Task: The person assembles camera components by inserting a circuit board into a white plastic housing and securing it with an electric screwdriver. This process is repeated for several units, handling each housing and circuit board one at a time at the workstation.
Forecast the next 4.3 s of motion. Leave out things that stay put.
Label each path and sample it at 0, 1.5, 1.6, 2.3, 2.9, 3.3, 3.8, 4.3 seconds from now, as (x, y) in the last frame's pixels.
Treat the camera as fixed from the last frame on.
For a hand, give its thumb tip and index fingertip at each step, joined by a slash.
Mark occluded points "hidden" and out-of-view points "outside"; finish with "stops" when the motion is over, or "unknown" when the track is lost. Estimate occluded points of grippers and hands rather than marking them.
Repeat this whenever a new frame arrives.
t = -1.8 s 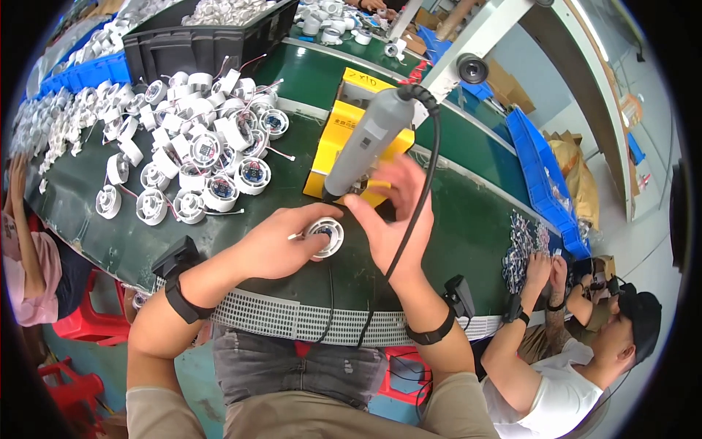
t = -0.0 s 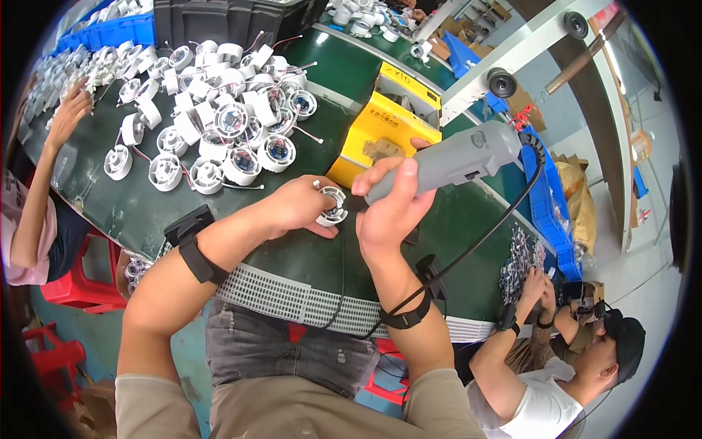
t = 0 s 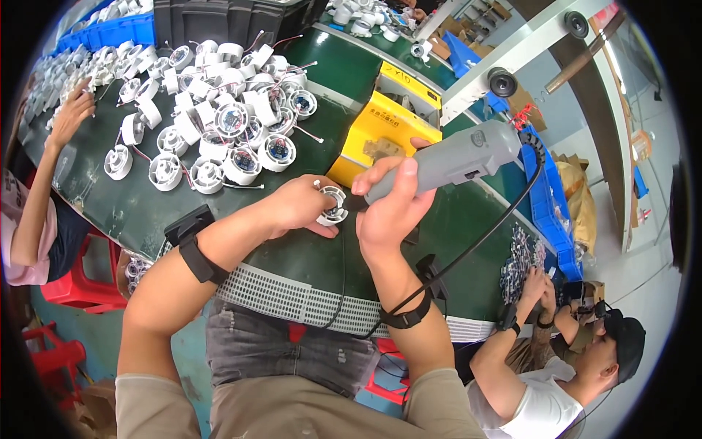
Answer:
gray electric screwdriver: (444, 164) (412, 138) stops
round white housing with wired circuit board: hidden (505, 235) (505, 235) (426, 225) (391, 219) (392, 210) (385, 212) (377, 238)
left hand: (335, 202)/(342, 197) (262, 119)/(285, 92) (280, 138)/(294, 141) (362, 250)/(382, 192) (351, 222)/(375, 196) (347, 196)/(371, 179) (344, 179)/(371, 185) (354, 220)/(377, 208)
right hand: (412, 159)/(413, 138) (400, 153)/(426, 135) (469, 172)/(489, 172) (389, 223)/(412, 214) (374, 238)/(405, 190) (379, 235)/(393, 214) (381, 237)/(380, 221) (368, 247)/(377, 230)

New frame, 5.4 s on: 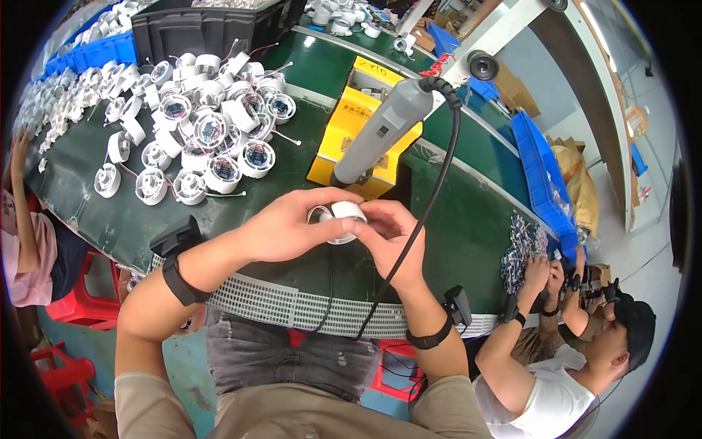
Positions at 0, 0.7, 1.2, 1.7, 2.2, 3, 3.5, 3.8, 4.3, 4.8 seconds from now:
gray electric screwdriver: (383, 132) (383, 132) (463, 130) (451, 116) (432, 160) (400, 176) (445, 150) (405, 139) (430, 145) (437, 151)
round white housing with wired circuit board: (343, 222) (332, 243) (320, 231) (316, 226) (313, 221) (312, 224) hidden hidden hidden hidden
round white housing with wired circuit board: hidden hidden (308, 109) (308, 109) (308, 109) (308, 109) (308, 109) (299, 106) (290, 117) (311, 238)
left hand: (349, 226)/(357, 205) (332, 247)/(351, 221) (326, 230)/(340, 218) (323, 225)/(335, 216) (320, 218)/(334, 210) (322, 217)/(335, 214) (234, 104)/(237, 60) (291, 119)/(310, 79) (273, 145)/(277, 93) (301, 260)/(315, 232)
right hand: (353, 228)/(362, 205) (364, 191)/(387, 168) (427, 122)/(446, 103) (413, 111)/(429, 97) (393, 160)/(405, 130) (341, 191)/(357, 158) (393, 157)/(415, 143) (370, 156)/(419, 139) (393, 157)/(433, 144) (395, 157)/(424, 146)

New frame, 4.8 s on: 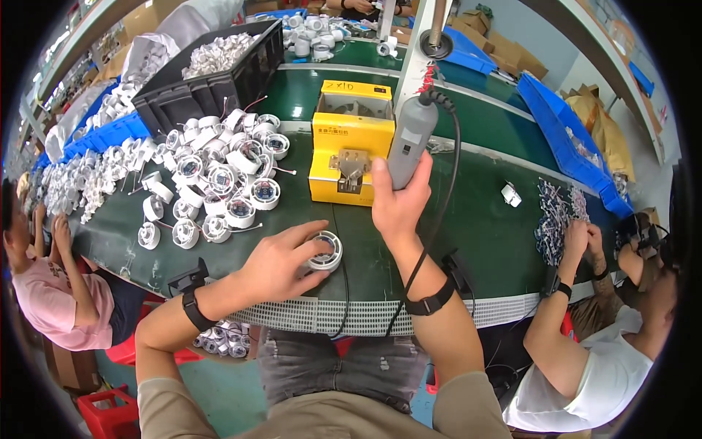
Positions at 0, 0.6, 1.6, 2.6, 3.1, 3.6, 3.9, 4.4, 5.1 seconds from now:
gray electric screwdriver: (408, 143) (414, 152) (405, 102) (360, 166) (351, 166) (347, 168) (328, 160) (405, 169) (341, 150)
round white housing with wired circuit board: (322, 251) (325, 254) (327, 255) (327, 254) (326, 253) (326, 253) (321, 253) (214, 270) (155, 208)
left hand: (321, 273)/(326, 245) (323, 279)/(321, 259) stops
right hand: (379, 160)/(407, 141) (384, 170)/(404, 142) (385, 108)/(390, 91) (361, 189)/(354, 155) (346, 194)/(349, 159) (339, 196)/(345, 163) (317, 205)/(324, 169) (385, 190)/(379, 157) (331, 190)/(343, 152)

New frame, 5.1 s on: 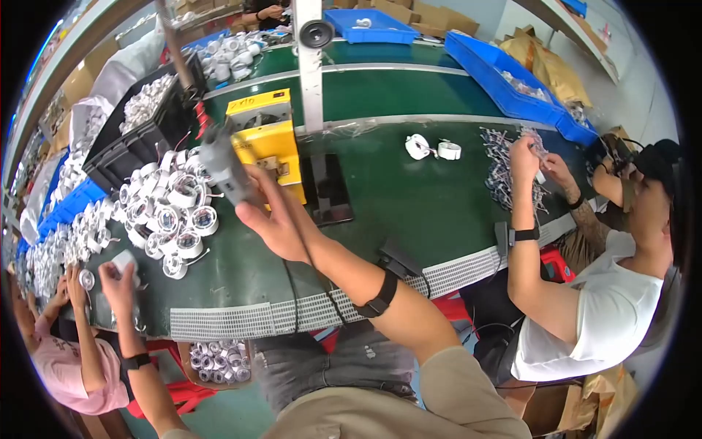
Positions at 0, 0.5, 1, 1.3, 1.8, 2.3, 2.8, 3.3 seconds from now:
gray electric screwdriver: (229, 170) (223, 166) (223, 166) (223, 166) (223, 166) (223, 166) (223, 166) (262, 117)
round white housing with wired circuit board: (417, 146) (408, 150) (269, 223) (256, 229) (268, 242) (275, 242) stops
left hand: (125, 268)/(116, 268) (124, 275)/(116, 265) (264, 232)/(270, 203) (269, 243)/(259, 202) (282, 269)/(269, 207) (290, 277)/(263, 202) (275, 235)/(280, 214) (276, 238)/(282, 224)
right hand: (238, 207)/(246, 168) (403, 164)/(412, 141) (281, 240)/(270, 209) (297, 232)/(290, 212) (286, 246)/(282, 232) (283, 246)/(281, 224) (278, 211)/(288, 183) (269, 125)/(281, 98)

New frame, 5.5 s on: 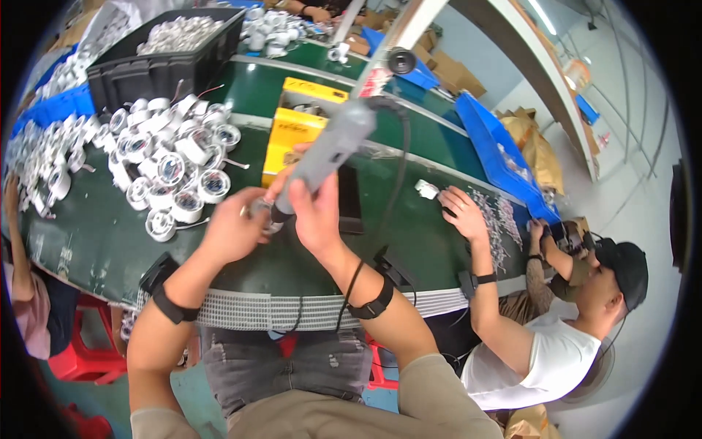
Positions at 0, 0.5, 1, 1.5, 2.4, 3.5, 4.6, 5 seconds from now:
gray electric screwdriver: (322, 158) (310, 143) (310, 143) (310, 143) (310, 143) (375, 110) (358, 159) (352, 162)
round white housing with wired circuit board: (426, 190) (430, 192) (323, 221) (282, 211) (309, 232) (282, 228) stops
left hand: (268, 208)/(272, 195) (224, 175)/(224, 157) (310, 253)/(313, 200) (285, 217)/(293, 177) (310, 244)/(316, 195) (290, 224)/(296, 217) stops
right hand: (304, 174)/(307, 149) (421, 203)/(436, 187) (329, 240)/(338, 220) (317, 236)/(318, 216) (312, 233)/(321, 211) (353, 112)/(365, 99) (318, 169)/(327, 146) (306, 178)/(314, 156)

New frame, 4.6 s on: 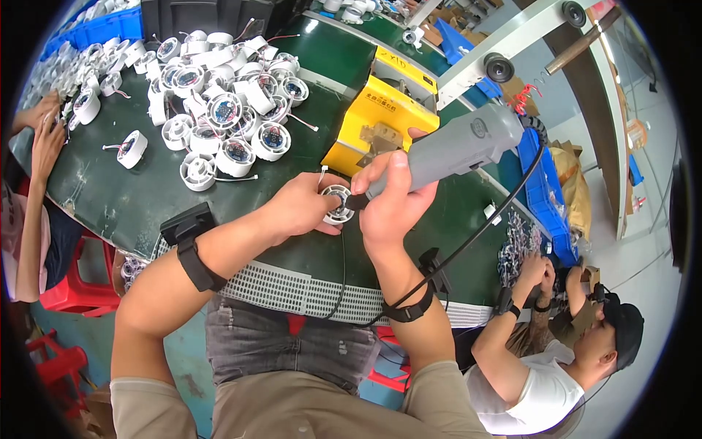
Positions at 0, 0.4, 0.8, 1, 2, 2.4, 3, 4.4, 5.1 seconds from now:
gray electric screwdriver: (444, 154) (432, 154) (411, 140) (411, 140) (411, 140) (411, 140) (411, 140) (411, 140) (398, 124)
round white housing with wired circuit board: (336, 204) (334, 202) (250, 69) hidden hidden hidden hidden hidden hidden
round white housing with wired circuit board: (493, 213) (493, 213) (493, 213) (494, 209) (359, 222) (341, 238) (341, 229) (355, 226) (328, 214)
left hand: (340, 198)/(347, 192) (340, 202)/(348, 192) (277, 127)/(271, 70) (277, 133)/(286, 77) (355, 248)/(376, 201) (335, 258)/(371, 218) (337, 231)/(360, 205) (354, 199)/(379, 183) (329, 210)/(339, 198)
right hand: (399, 153)/(409, 129) (384, 158)/(393, 136) (466, 168)/(472, 159) (479, 193)/(503, 194) (350, 242)/(394, 197) (372, 236)/(375, 208) (393, 230)/(383, 217) (355, 230)/(372, 205) (356, 160)/(393, 128)

